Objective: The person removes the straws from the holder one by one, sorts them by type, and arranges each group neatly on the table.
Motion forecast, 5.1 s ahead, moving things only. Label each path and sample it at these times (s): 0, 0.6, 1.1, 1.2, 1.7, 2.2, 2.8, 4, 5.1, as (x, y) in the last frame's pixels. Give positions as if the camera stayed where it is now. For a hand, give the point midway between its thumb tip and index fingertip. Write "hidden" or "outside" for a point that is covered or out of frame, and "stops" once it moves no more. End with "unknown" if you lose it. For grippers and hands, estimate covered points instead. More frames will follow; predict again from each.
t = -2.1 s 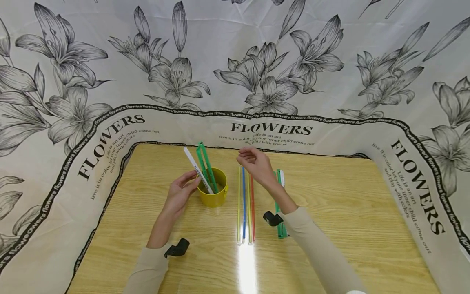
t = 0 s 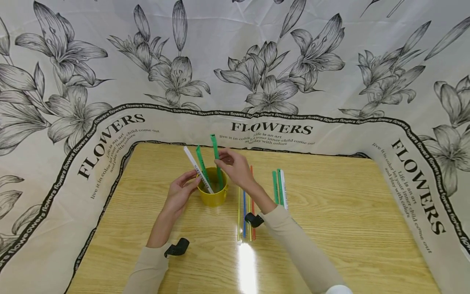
green wrapped straw: (218, 163) (230, 157) (241, 154) (245, 153) (260, 160) (275, 169) (287, 179) (292, 200) (293, 201)
right hand: (224, 157) (239, 145) (254, 142) (257, 141) (271, 146) (283, 155) (294, 165) (298, 186) (292, 176)

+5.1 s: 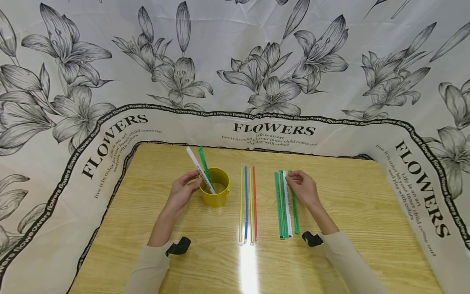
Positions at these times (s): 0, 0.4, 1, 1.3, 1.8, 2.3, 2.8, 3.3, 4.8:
green wrapped straw: (206, 170) (206, 170) (206, 170) (206, 170) (206, 170) (206, 170) (206, 170) (207, 169) (241, 154)
right hand: (294, 177) (286, 168) (271, 159) (262, 157) (247, 156) (230, 158) (217, 162) (213, 165) (256, 140)

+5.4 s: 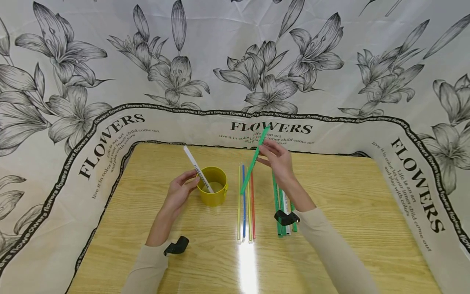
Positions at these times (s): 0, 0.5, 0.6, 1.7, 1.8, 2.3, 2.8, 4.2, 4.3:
green wrapped straw: (255, 160) (267, 169) (270, 170) (291, 191) (293, 192) (296, 197) (293, 202) (290, 197) (290, 197)
right hand: (269, 144) (279, 152) (281, 153) (300, 173) (301, 175) (304, 181) (299, 185) (295, 171) (293, 169)

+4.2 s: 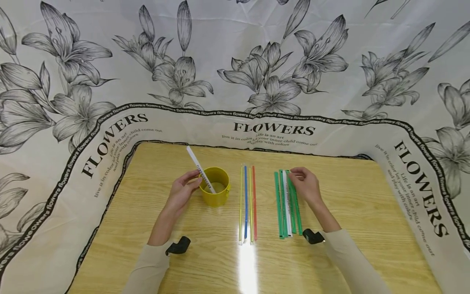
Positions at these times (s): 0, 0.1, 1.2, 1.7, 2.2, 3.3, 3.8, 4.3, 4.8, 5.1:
white wrapped straw: (201, 170) (201, 170) (201, 170) (201, 170) (201, 170) (201, 170) (202, 169) (214, 166) (226, 158) (233, 154)
right hand: (297, 172) (295, 171) (261, 157) (244, 156) (229, 158) (207, 166) (206, 167) (218, 160) (236, 146) (243, 140)

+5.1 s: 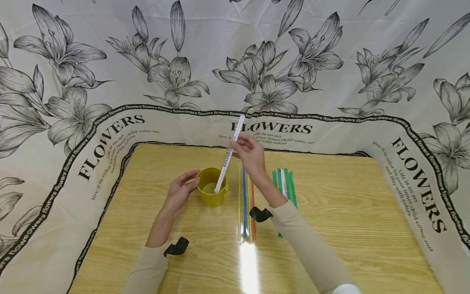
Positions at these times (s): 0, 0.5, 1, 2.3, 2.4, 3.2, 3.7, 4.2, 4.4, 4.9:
white wrapped straw: (230, 154) (241, 155) (254, 161) (283, 177) (286, 179) (303, 191) (303, 200) (300, 202) stops
right hand: (240, 140) (251, 141) (263, 146) (291, 162) (293, 164) (308, 175) (308, 184) stops

